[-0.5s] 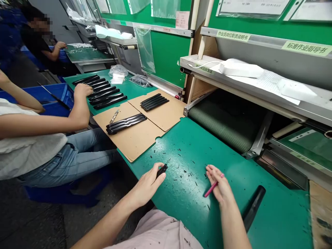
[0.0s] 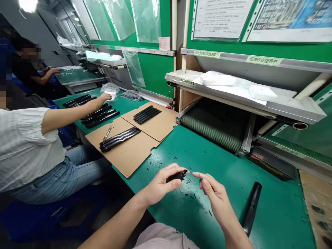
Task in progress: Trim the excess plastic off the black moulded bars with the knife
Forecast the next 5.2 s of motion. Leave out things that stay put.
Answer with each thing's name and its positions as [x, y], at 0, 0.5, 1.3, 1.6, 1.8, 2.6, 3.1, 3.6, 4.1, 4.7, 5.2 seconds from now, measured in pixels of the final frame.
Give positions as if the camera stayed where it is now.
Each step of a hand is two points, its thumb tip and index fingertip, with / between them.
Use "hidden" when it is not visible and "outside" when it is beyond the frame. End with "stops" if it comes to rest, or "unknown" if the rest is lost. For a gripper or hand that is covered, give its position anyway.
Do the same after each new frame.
black moulded plastic bar: [175, 176] [180, 181] [170, 171] [168, 169] [169, 169] [185, 181] [167, 194] [187, 179] [197, 173] [176, 150] [180, 153]
pink craft knife: [201, 181] [197, 186] [195, 180] [193, 182] [194, 183] [204, 210] [205, 208] [215, 195] [218, 199] [189, 185] [205, 188]
left hand: [182, 181]/[189, 174] [188, 190]/[195, 182] [183, 176]/[185, 168] [178, 171]/[185, 168] [179, 173]/[186, 169] [194, 187]/[201, 180] [184, 169]/[192, 176] [201, 189]/[209, 180] [183, 161]/[184, 155] [186, 147]/[183, 141] [190, 153]/[188, 147]
right hand: [204, 179]/[195, 174] [199, 187]/[192, 177] [198, 179]/[190, 169] [193, 183]/[187, 170] [195, 183]/[187, 172] [215, 173]/[191, 190] [209, 177]/[185, 185] [198, 188]/[199, 176] [195, 188]/[197, 180] [189, 189]/[185, 186] [177, 197]/[190, 193]

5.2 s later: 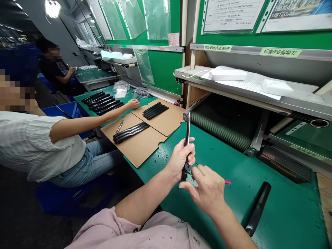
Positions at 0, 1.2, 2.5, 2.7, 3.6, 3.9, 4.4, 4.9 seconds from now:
black moulded plastic bar: [187, 145] [185, 145] [180, 140] [182, 143] [187, 152] [183, 145] [181, 145] [190, 149]
pink craft knife: [210, 178] [210, 176] [195, 207] [200, 180] [208, 184] [208, 189] [198, 177] [204, 184]
left hand: [197, 145]/[194, 140] [191, 141]/[193, 139] [180, 134]/[185, 147] [184, 137]/[188, 150] [192, 146]/[192, 159] [186, 140]/[187, 153] [181, 137]/[191, 139] [187, 142]/[198, 151]
right hand: [183, 184]/[195, 183] [183, 183]/[196, 180] [203, 182]/[188, 190] [200, 183]/[194, 175] [199, 173]/[197, 174] [191, 179]/[198, 194] [199, 178]/[195, 187] [195, 180]/[190, 181]

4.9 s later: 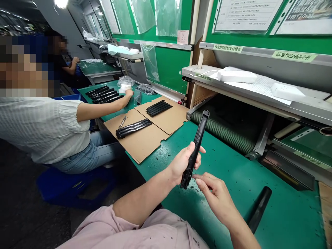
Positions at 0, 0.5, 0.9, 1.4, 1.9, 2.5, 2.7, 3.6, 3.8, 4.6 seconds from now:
black moulded plastic bar: [195, 149] [191, 153] [193, 157] [187, 148] [174, 141] [156, 139] [155, 139] [183, 149] [184, 154] [180, 157]
pink craft knife: [206, 185] [201, 179] [220, 178] [206, 178] [199, 180] [212, 195] [202, 190] [202, 186] [200, 188] [215, 186]
left hand: [192, 141]/[203, 152] [189, 141]/[199, 151] [191, 142]/[200, 152] [190, 139]/[194, 145] [175, 139]/[183, 144] [166, 159]/[179, 156] [165, 155]/[178, 154] [186, 137]/[189, 146] [186, 140]/[190, 150] [193, 167]/[192, 172]
right hand: [198, 180]/[192, 181] [197, 179]/[198, 179] [209, 180]/[203, 179] [208, 176]/[200, 173] [200, 184]/[196, 181] [194, 186]/[191, 178] [196, 186]/[191, 180] [194, 184]/[193, 182] [191, 187]/[192, 187] [196, 184]/[202, 184]

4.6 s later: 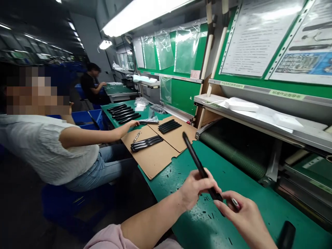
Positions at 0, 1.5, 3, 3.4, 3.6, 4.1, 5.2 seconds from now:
black moulded plastic bar: [202, 170] [194, 167] [208, 172] [213, 181] [212, 185] [211, 185] [210, 179]
pink craft knife: [234, 203] [213, 193] [222, 184] [239, 164] [253, 158] [242, 183] [233, 193]
left hand: [215, 179]/[214, 184] [195, 151]/[202, 160] [209, 156]/[212, 167] [216, 166]/[218, 180] [215, 167]/[220, 182] [215, 166]/[216, 181] [217, 180]/[210, 185]
right hand: [216, 199]/[220, 202] [204, 194]/[210, 201] [218, 185]/[219, 177] [235, 161]/[235, 155] [246, 152]/[244, 149] [218, 180]/[229, 186] [221, 210]/[236, 204]

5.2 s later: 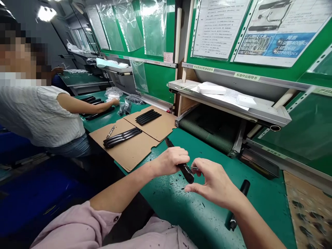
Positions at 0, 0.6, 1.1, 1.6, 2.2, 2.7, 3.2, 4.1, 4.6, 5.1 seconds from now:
black moulded plastic bar: [179, 162] [183, 160] [178, 177] [172, 180] [170, 164] [153, 148] [143, 141] [184, 165] [173, 161] [152, 124]
pink craft knife: [196, 169] [203, 169] [211, 158] [211, 159] [189, 167] [150, 178] [146, 177] [202, 153] [210, 140] [195, 167]
left hand: [186, 162]/[179, 167] [186, 161]/[183, 164] [190, 169]/[192, 166] [186, 171]/[187, 167] [175, 165]/[173, 166] [154, 137]/[162, 140] [142, 129]/[152, 133] [183, 147]/[190, 156] [175, 145]/[184, 152] [159, 134]/[164, 127]
right hand: [184, 186]/[199, 178] [191, 173]/[205, 175] [191, 154]/[200, 157] [187, 151]/[198, 157] [178, 164]/[180, 175] [137, 179]/[147, 177] [142, 179]/[144, 181] [199, 153]/[198, 146] [203, 138]/[204, 133] [176, 163]/[176, 162]

